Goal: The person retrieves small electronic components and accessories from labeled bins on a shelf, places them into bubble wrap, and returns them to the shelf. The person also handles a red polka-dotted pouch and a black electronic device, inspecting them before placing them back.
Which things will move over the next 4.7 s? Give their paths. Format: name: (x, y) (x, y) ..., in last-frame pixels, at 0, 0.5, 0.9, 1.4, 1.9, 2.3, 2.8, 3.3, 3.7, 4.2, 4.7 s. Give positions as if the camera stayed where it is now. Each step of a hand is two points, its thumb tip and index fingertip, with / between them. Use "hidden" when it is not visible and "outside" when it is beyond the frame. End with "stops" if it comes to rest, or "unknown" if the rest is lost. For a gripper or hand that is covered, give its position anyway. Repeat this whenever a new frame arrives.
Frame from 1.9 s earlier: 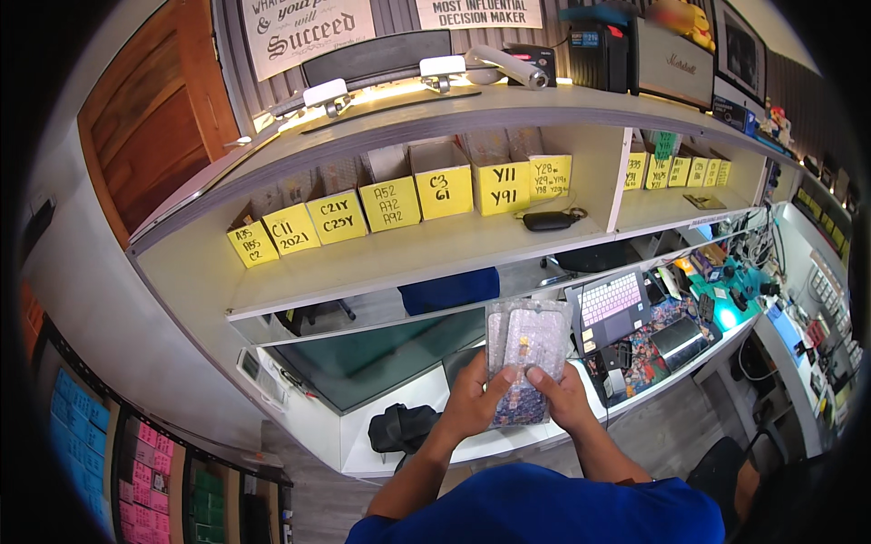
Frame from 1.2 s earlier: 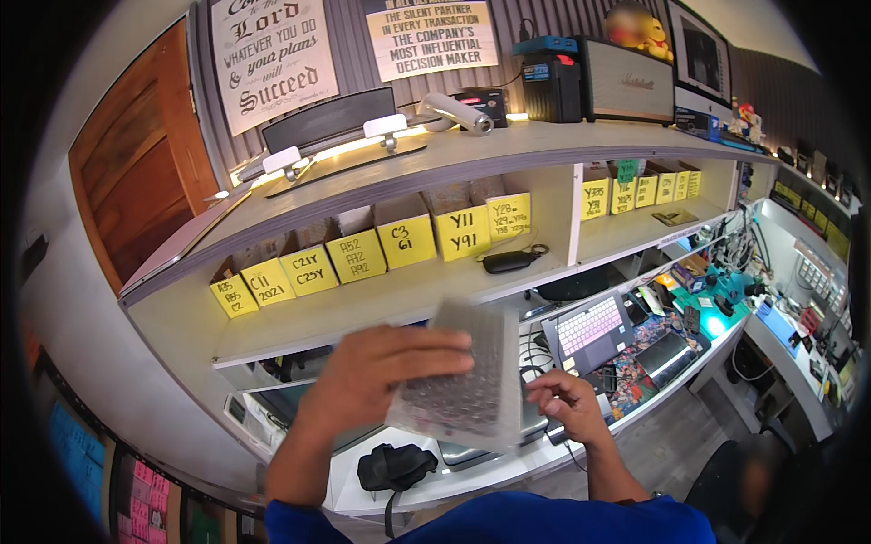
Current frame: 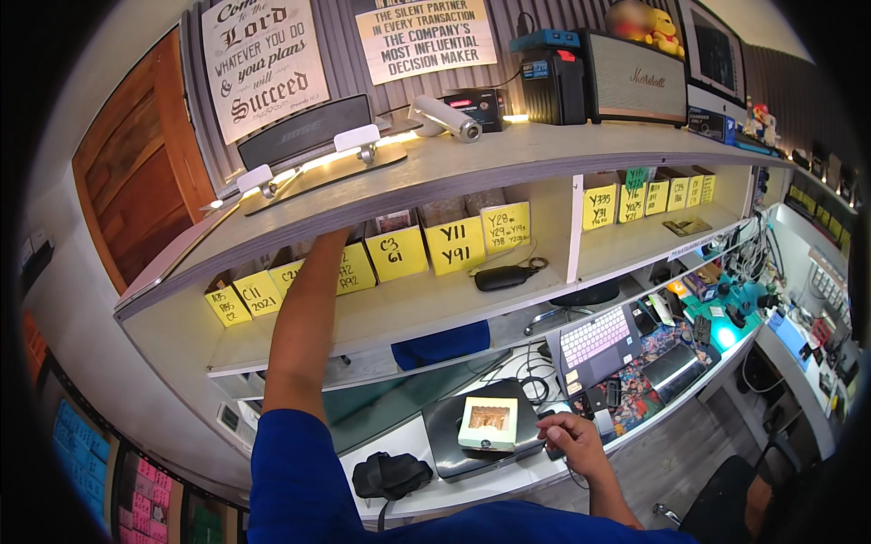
red bubble-wrap pouch: hidden hidden hidden (465, 215) (418, 363) (423, 398) (440, 432) (436, 468) (499, 489) (574, 492) (605, 491)
stack of clear bubble-wrapped screens: hidden hidden (443, 208) (457, 236) (424, 389) (448, 446) (461, 466) (483, 484) (596, 484) (661, 490) (668, 484)
left hand: (360, 182)/(353, 168) (431, 193)/(422, 179) (432, 195)/(412, 172) (438, 236)/(453, 202) (426, 400)/(412, 365) (426, 457)/(457, 417) (448, 466)/(475, 449) (461, 484)/(474, 471) (499, 488)/(507, 475) (583, 493)/(549, 459) (613, 496)/(573, 453)
right hand: (549, 429)/(540, 427) (547, 426)/(538, 423) (552, 424)/(543, 423) (554, 418)/(544, 416) (527, 427)/(526, 378) (472, 460)/(460, 445) (486, 476)/(485, 491) (488, 500)/(502, 481) (618, 485)/(598, 479) (682, 488)/(667, 479) (686, 483)/(670, 473)

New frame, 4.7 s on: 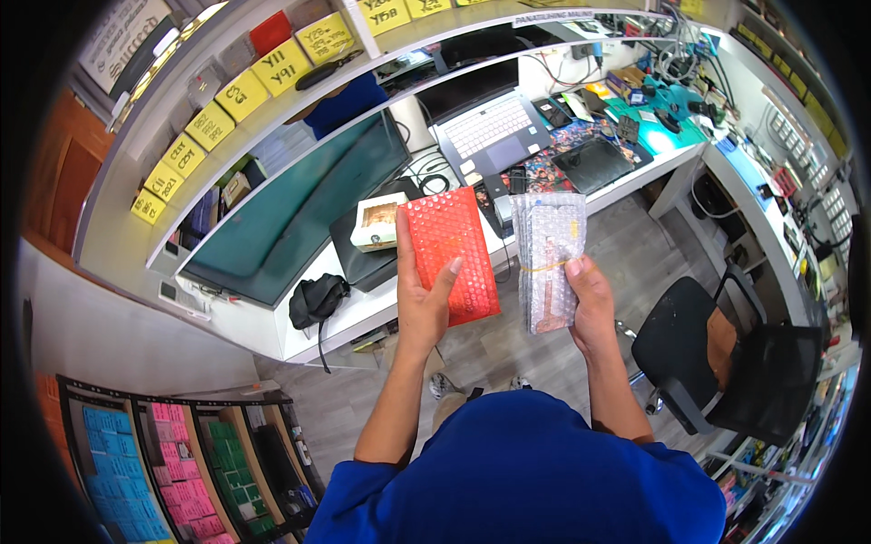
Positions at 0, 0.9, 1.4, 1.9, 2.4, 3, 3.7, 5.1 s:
red bubble-wrap pouch: (450, 256) (396, 288) (351, 252) (346, 259) (385, 279) (383, 272) (377, 253) (320, 221)
stack of clear bubble-wrapped screens: (551, 261) (388, 226) (367, 263) (369, 256) (380, 218) (369, 213) (408, 187) (364, 215)
left hand: (460, 261)/(400, 211) (388, 254)/(395, 247) (367, 280)/(370, 271) (362, 271)/(366, 262) (359, 233)/(377, 233) (364, 233)/(357, 231) (334, 229)/(353, 226) (330, 235)/(328, 223)
right hand: (572, 260)/(555, 249) (398, 239)/(410, 207) (380, 231)/(382, 238) (464, 197)/(478, 153) (396, 229)/(401, 213) (400, 221)/(397, 218) (419, 195)/(411, 193) (374, 230)/(379, 206)

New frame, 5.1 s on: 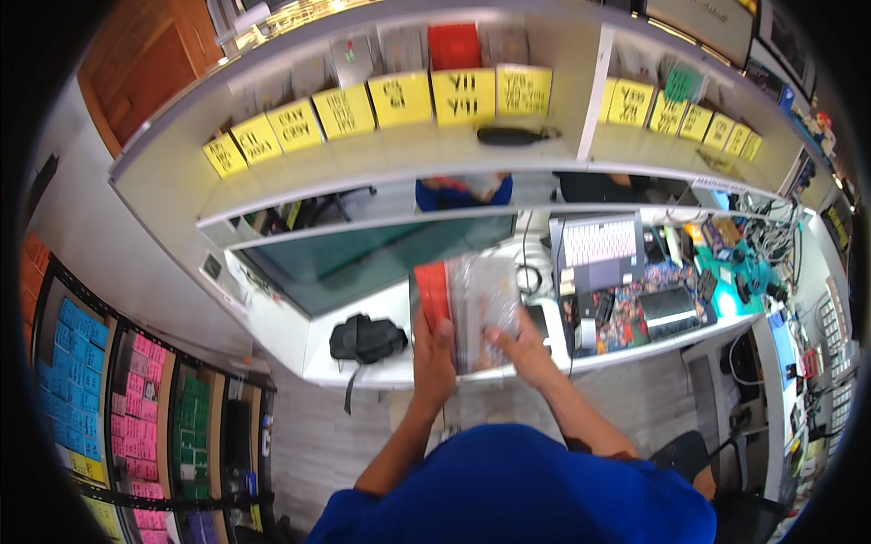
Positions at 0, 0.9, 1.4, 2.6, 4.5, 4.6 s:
red bubble-wrap pouch: (434, 295) (459, 268) (474, 253) (338, 308) (462, 269) (460, 268)
stack of clear bubble-wrapped screens: (483, 310) (448, 320) (495, 311) (450, 320) (494, 307) (492, 309)
left hand: (444, 321)/(439, 299) (440, 333)/(459, 316) (476, 322)/(498, 304) (369, 331)/(375, 311) (460, 304)/(463, 298) (464, 303)/(466, 297)
right hand: (489, 332)/(494, 299) (459, 328)/(472, 288) (526, 322)/(523, 304) (470, 324)/(457, 314) (503, 324)/(496, 308) (502, 326)/(495, 310)

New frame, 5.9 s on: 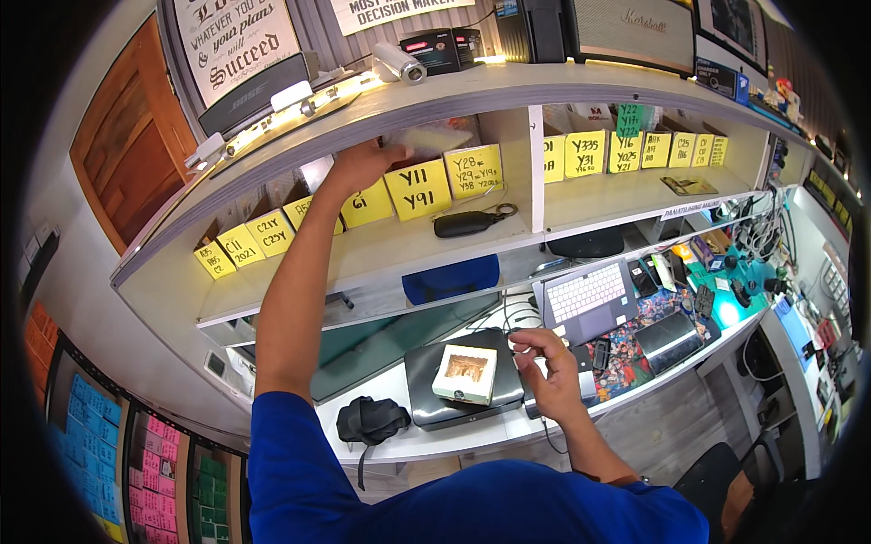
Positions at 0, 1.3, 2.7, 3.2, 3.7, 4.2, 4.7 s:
left hand: (405, 152)/(394, 141) (400, 162)/(393, 149) (385, 144)/(376, 132) (362, 158)/(355, 142) (422, 126)/(410, 110) (462, 126)/(453, 107) (443, 103)/(435, 90)
right hand: (519, 359)/(517, 339) (495, 308)/(499, 266) (411, 129)/(412, 111) (425, 193)/(426, 167) (461, 251)/(461, 238) stops

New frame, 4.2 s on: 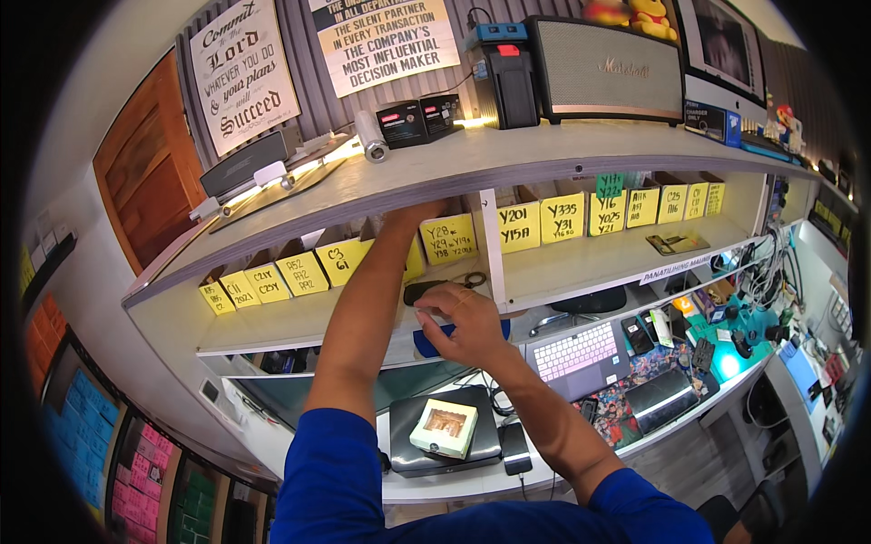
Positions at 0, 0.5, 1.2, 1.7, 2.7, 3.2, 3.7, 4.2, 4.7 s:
black inverter box: (418, 121) (418, 121) (418, 121) (424, 120) (332, 113) (313, 396) (275, 434) (246, 424) (244, 409)
left hand: (450, 188)/(443, 168) (433, 164)/(427, 151) (447, 215)/(431, 198) (455, 94)/(403, 96) (231, 104)/(275, 90) (256, 440)/(248, 334) (221, 476)/(209, 378) (211, 466)/(182, 380) (174, 427)/(140, 348)
right hand: (423, 317)/(424, 306) (429, 314)/(429, 306) (433, 313)/(434, 306) (430, 304)/(433, 299) (429, 301)/(432, 298) (366, 437)/(378, 330) (306, 480)/(332, 387) (285, 483)/(314, 394) (293, 467)/(328, 383)

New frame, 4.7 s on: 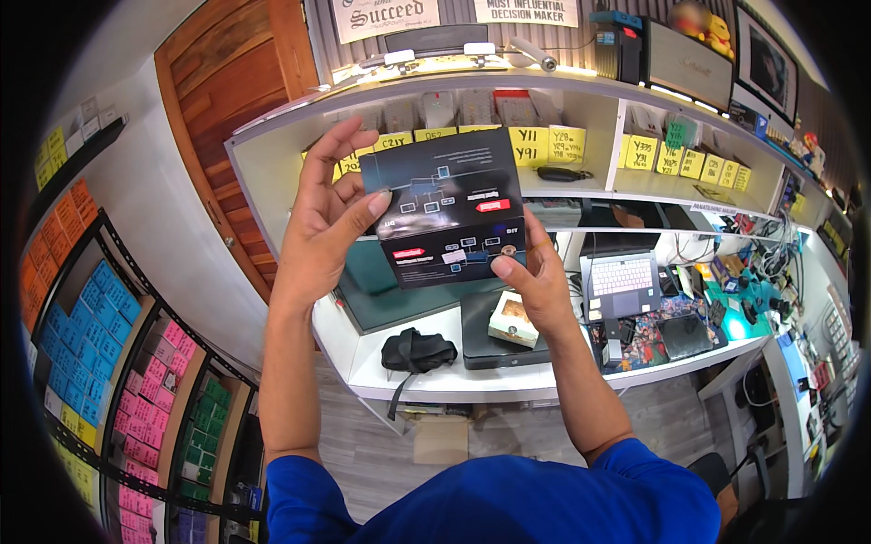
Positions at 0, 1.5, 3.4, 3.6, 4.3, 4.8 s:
black inverter box: (446, 208) (457, 218) (471, 294) (469, 294) (480, 290) (512, 283)
left hand: (392, 198)/(358, 120) (408, 241)/(421, 217) (436, 272)/(441, 259) (433, 271)/(436, 257) (435, 264)/(449, 276) (515, 323)/(487, 250)
right hand: (492, 264)/(512, 205) (453, 303)/(480, 253) (518, 261)/(510, 262) (511, 268)/(515, 276) (515, 270)/(518, 266) (553, 243)/(537, 240)

